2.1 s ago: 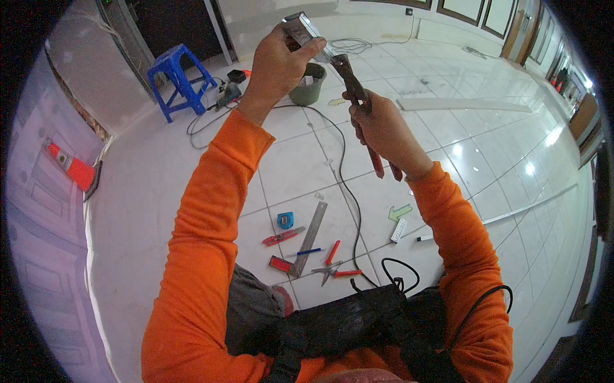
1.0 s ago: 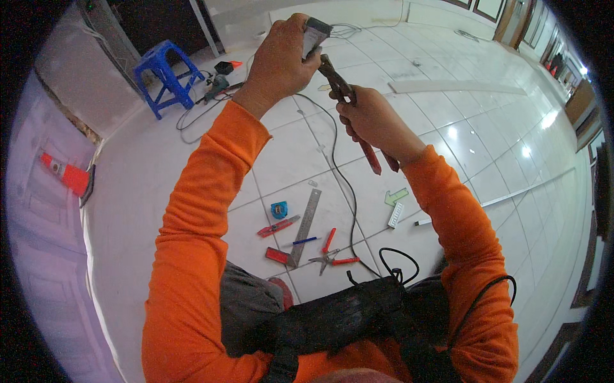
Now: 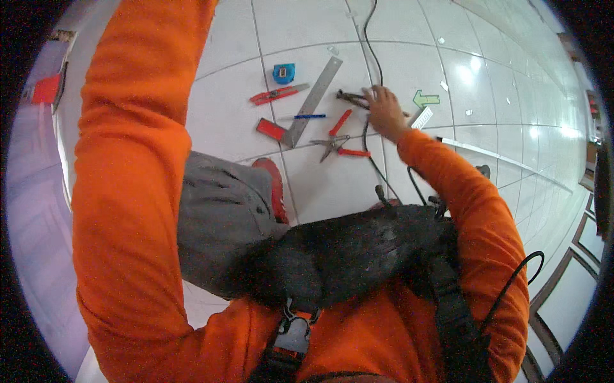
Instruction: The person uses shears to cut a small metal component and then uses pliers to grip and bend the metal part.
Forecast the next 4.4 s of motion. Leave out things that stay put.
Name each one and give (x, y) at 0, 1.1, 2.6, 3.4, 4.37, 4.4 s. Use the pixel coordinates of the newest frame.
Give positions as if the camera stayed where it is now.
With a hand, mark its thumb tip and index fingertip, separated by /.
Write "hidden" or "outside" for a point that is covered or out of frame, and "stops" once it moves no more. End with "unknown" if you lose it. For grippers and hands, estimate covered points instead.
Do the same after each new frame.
dark pincer pliers with red handles: (367, 101) (386, 111) stops
red-handled metal shears: (336, 145) outside (505, 0) (495, 4) (526, 7) (526, 5)
right hand: (365, 112)/(359, 95) (462, 11)/outside (477, 12)/(484, 15) (469, 17)/(476, 11) (510, 30)/(532, 13) (510, 29)/(533, 13)

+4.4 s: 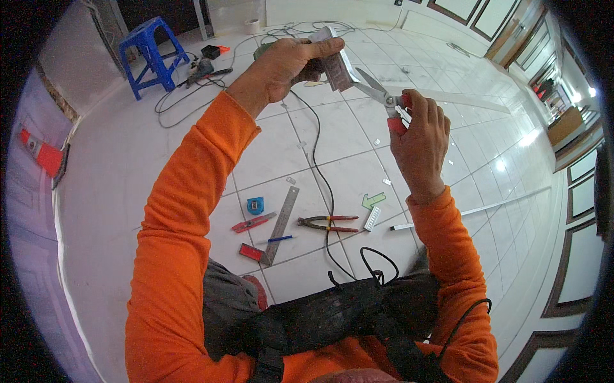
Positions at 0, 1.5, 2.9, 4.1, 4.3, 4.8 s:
small silver metal channel piece: (334, 60) (320, 82) (332, 67) (358, 59) (351, 60) outside
red-handled metal shears: (390, 101) (366, 134) (382, 116) (378, 124) (375, 122) (378, 50)
left hand: (337, 46)/(332, 60) (328, 67)/(329, 72) (330, 48)/(334, 56) (357, 78)/(348, 52) (359, 77)/(348, 48) outside
right hand: (398, 121)/(407, 96) (369, 142)/(375, 135) (371, 131)/(381, 118) (369, 130)/(371, 145) (365, 128)/(367, 141) (364, 70)/(368, 60)

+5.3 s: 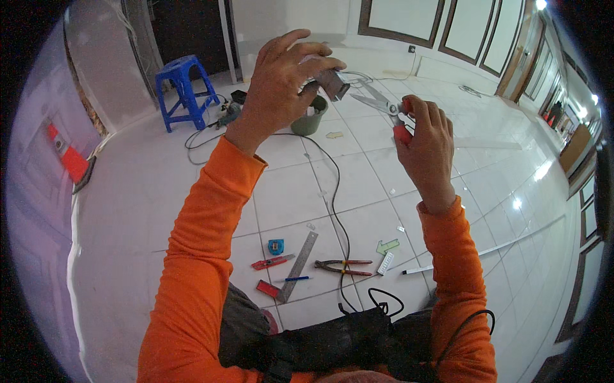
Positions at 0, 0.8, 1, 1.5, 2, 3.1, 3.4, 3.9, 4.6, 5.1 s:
small silver metal channel piece: (329, 81) (340, 75) (335, 71) (334, 70) (325, 70) (320, 82) (324, 80) (329, 84) (323, 101) (330, 97)
red-handled metal shears: (393, 110) (396, 111) (391, 115) (386, 115) (377, 117) (368, 124) (373, 123) (374, 123) (366, 143) (386, 115)
left hand: (313, 83)/(339, 68) (324, 69)/(336, 85) (318, 64)/(332, 69) (324, 66)/(333, 69) (317, 65)/(329, 71) (321, 72)/(326, 82) (319, 67)/(330, 77) (327, 68)/(336, 80) (321, 91)/(324, 103) (327, 83)/(339, 95)
right hand: (397, 125)/(406, 105) (396, 120)/(409, 114) (391, 123)/(407, 116) (384, 124)/(401, 114) (382, 133)/(392, 119) (368, 138)/(378, 127) (371, 132)/(382, 120) (369, 132)/(381, 123) (360, 160)/(369, 157) (381, 125)/(393, 112)

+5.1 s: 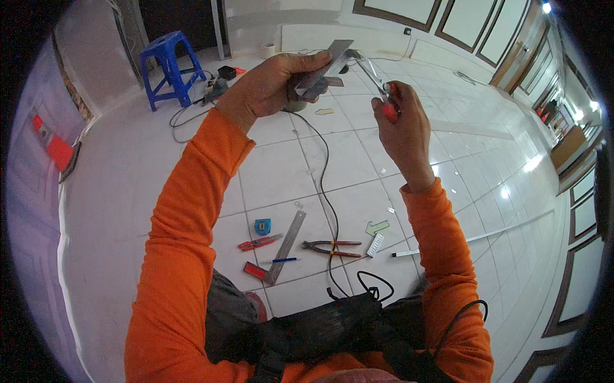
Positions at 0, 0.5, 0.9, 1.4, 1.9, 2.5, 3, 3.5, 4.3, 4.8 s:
small silver metal channel piece: (324, 69) (315, 85) (313, 59) (318, 45) (321, 51) (320, 65) (323, 67) (316, 64) (327, 62) (331, 64)
red-handled metal shears: (384, 92) (373, 109) (374, 99) (394, 85) (371, 98) (369, 101) (380, 97) (366, 104) (374, 98) (376, 99)
left hand: (322, 54)/(334, 68) (314, 74)/(323, 91) (315, 57)/(316, 54) (321, 60)/(314, 45) (322, 60)/(318, 49) (320, 52)/(323, 60) (319, 51)/(329, 64) (324, 56)/(315, 71) (320, 49)/(329, 60) (324, 52)/(332, 63)
right hand: (378, 102)/(391, 89) (363, 125)/(368, 125) (363, 115)/(373, 101) (388, 102)/(402, 93) (377, 110)/(387, 100) (378, 115)/(384, 89) (381, 112)/(389, 90) (377, 117)/(381, 92) (376, 114)/(387, 99) (380, 113)/(386, 97)

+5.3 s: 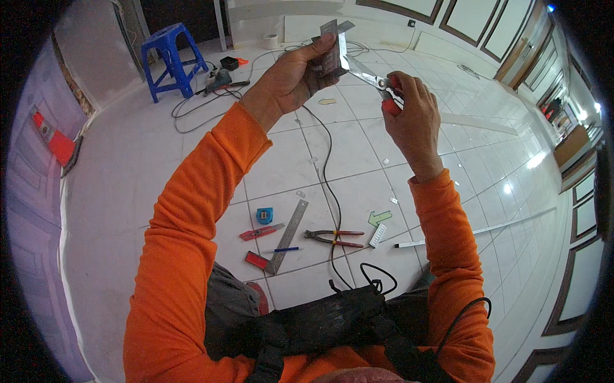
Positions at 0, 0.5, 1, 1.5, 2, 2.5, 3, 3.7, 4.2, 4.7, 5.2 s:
small silver metal channel piece: (334, 50) (334, 50) (335, 48) (337, 53) (333, 58) (334, 53) (334, 64) (323, 39) (336, 39) (327, 37) (299, 35)
red-handled metal shears: (382, 84) (379, 90) (379, 85) (379, 91) (374, 97) (375, 95) (369, 111) (370, 92) (372, 95) (363, 103) (360, 102)
left hand: (327, 37)/(336, 48) (326, 37)/(337, 46) (328, 36)/(339, 48) (330, 41)/(338, 52) (329, 42)/(338, 55) (331, 38)/(340, 48) (333, 50)/(341, 59) (312, 37)/(319, 37) (327, 37)/(331, 40) (323, 32)/(325, 34) (304, 18)/(300, 34)
right hand: (390, 98)/(391, 80) (382, 102)/(388, 90) (381, 98)/(389, 85) (381, 101)/(388, 92) (370, 109)/(377, 98) (371, 105)/(378, 97) (358, 124)/(364, 120) (361, 107)/(371, 93) (360, 106)/(357, 113) (360, 122)/(351, 128) (349, 123)/(351, 115)

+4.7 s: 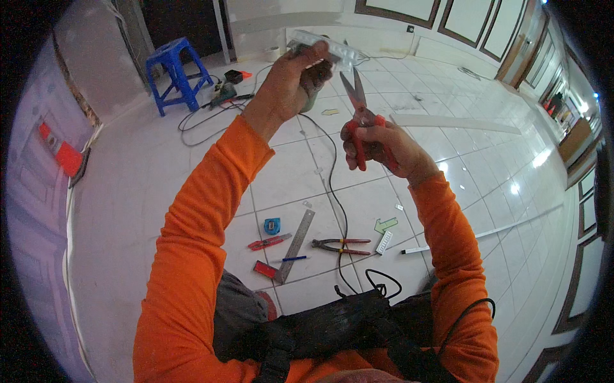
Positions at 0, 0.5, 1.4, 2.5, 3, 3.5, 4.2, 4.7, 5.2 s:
small silver metal channel piece: (324, 50) (298, 49) (321, 51) (322, 67) (325, 69) (327, 69) (326, 80) (329, 93) (328, 95)
red-handled metal shears: (362, 112) (360, 111) (366, 114) (408, 82) (384, 100) (391, 101) (385, 98) (377, 106) (376, 107)
left hand: (320, 45)/(323, 47) (301, 32)/(299, 48) (344, 68)/(305, 65) (330, 66)/(324, 61) (331, 70)/(326, 62) (330, 69)/(328, 63) (335, 87)/(324, 71) (336, 99)/(326, 83) (336, 100)/(325, 84)
right hand: (360, 131)/(351, 137) (350, 133)/(352, 124) (360, 129)/(368, 117) (395, 95)/(400, 93) (384, 106)/(392, 100) (389, 101)/(394, 94) (380, 111)/(382, 101) (369, 119)/(374, 113) (365, 121)/(371, 123)

